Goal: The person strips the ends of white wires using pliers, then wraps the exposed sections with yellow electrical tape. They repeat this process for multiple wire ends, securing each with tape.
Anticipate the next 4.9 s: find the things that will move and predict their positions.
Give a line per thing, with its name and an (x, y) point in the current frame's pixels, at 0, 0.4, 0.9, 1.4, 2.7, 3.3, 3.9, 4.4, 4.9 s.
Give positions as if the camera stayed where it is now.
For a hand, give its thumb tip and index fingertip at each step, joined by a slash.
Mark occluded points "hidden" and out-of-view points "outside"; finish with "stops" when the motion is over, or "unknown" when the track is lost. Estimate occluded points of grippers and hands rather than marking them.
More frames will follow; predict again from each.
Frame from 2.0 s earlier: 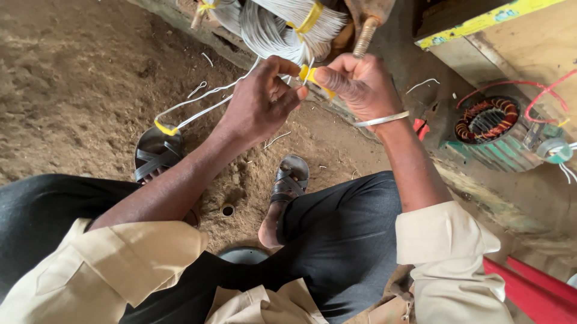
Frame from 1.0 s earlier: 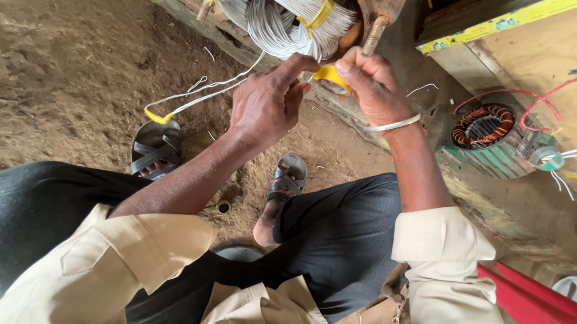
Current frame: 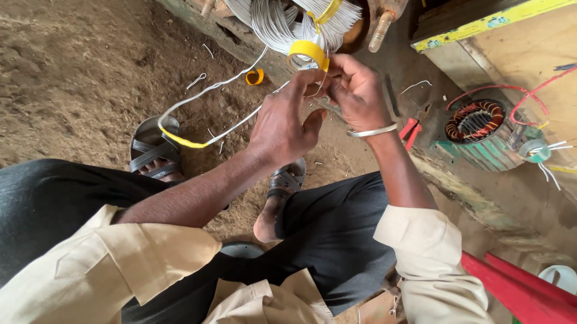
yellow electrical tape roll: (308, 56) (309, 56) (342, 72) (343, 74) (313, 65) (335, 83) (340, 69) (342, 64) (308, 58)
long white wire loop with yellow taped splice: (182, 141) (182, 135) (172, 117) (161, 108) (181, 142) (159, 118) (156, 115) (186, 148) (178, 140)
short white wire loop: (324, 79) (320, 80) (316, 74) (319, 67) (324, 86) (321, 67) (319, 62) (321, 66) (323, 70)
left hand: (314, 114)/(321, 65) (309, 105)/(317, 64) (315, 81)/(313, 70) (306, 69)/(310, 68) (320, 104)/(326, 69) (314, 76)/(316, 69) (301, 73)/(301, 65) (316, 131)/(314, 82) (310, 113)/(309, 63)
right hand: (326, 80)/(323, 63) (318, 78)/(320, 64) (339, 66)/(339, 71) (348, 67)/(352, 78) (321, 80)/(323, 68) (349, 77)/(343, 84) (345, 66)/(339, 65) (329, 72)/(356, 33) (336, 63)/(345, 47)

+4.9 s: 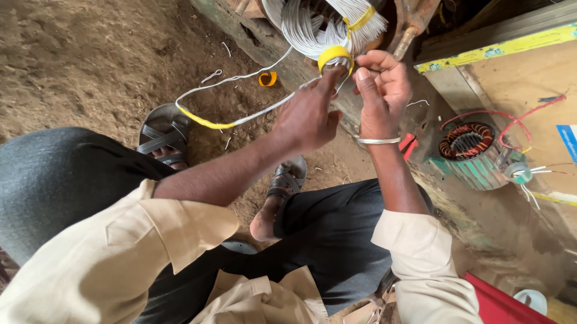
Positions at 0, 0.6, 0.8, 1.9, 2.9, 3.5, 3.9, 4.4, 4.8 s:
yellow electrical tape roll: (335, 61) (338, 62) (343, 70) hidden (358, 88) (366, 73) (366, 75) (351, 149) (348, 147)
long white wire loop with yellow taped splice: (204, 122) (204, 126) (201, 125) (194, 101) (235, 108) (216, 114) stops
short white wire loop: (348, 76) (343, 84) (342, 86) (350, 57) (352, 68) stops
left hand: (329, 115)/(335, 67) (331, 102)/(337, 75) (332, 97)/(339, 80) (349, 58)/(343, 76) (321, 105)/(335, 70) (315, 96)/(342, 92) (304, 86)/(324, 85) (323, 137)/(324, 111) (324, 135)/(325, 129)
right hand: (362, 70)/(372, 56) (343, 76)/(345, 72) (350, 79)/(349, 77) (352, 57)/(354, 79) (363, 65)/(347, 61) (349, 59)/(355, 59) (349, 56)/(357, 63) (343, 148)/(360, 123) (342, 166)/(367, 125)

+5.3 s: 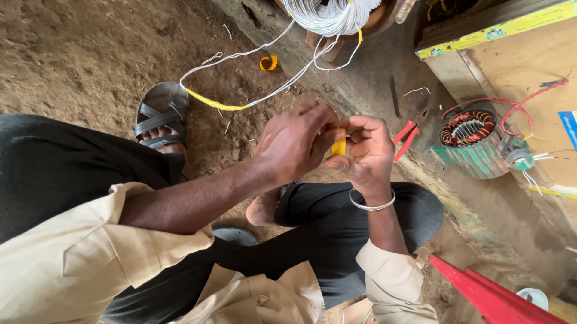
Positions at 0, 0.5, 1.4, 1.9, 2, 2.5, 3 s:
yellow electrical tape roll: (339, 144) (362, 107) (348, 60) stops
long white wire loop with yellow taped splice: (213, 103) (213, 103) (182, 35) (193, 29) (192, 25) (186, 32) (189, 41)
short white wire loop: (352, 55) (352, 55) (345, 39) (345, 33) stops
left hand: (339, 136)/(330, 127) (328, 86)/(321, 87) (333, 68)/(331, 45) (328, 56)/(332, 48) (327, 58)/(335, 44) (325, 31)/(326, 41) (325, 52)/(327, 61)
right hand: (333, 164)/(352, 120) (355, 122)/(363, 97) (353, 71)/(362, 54) (354, 68)/(361, 51) (354, 68)/(359, 45) (348, 77)/(353, 39) (357, 69)/(337, 57)

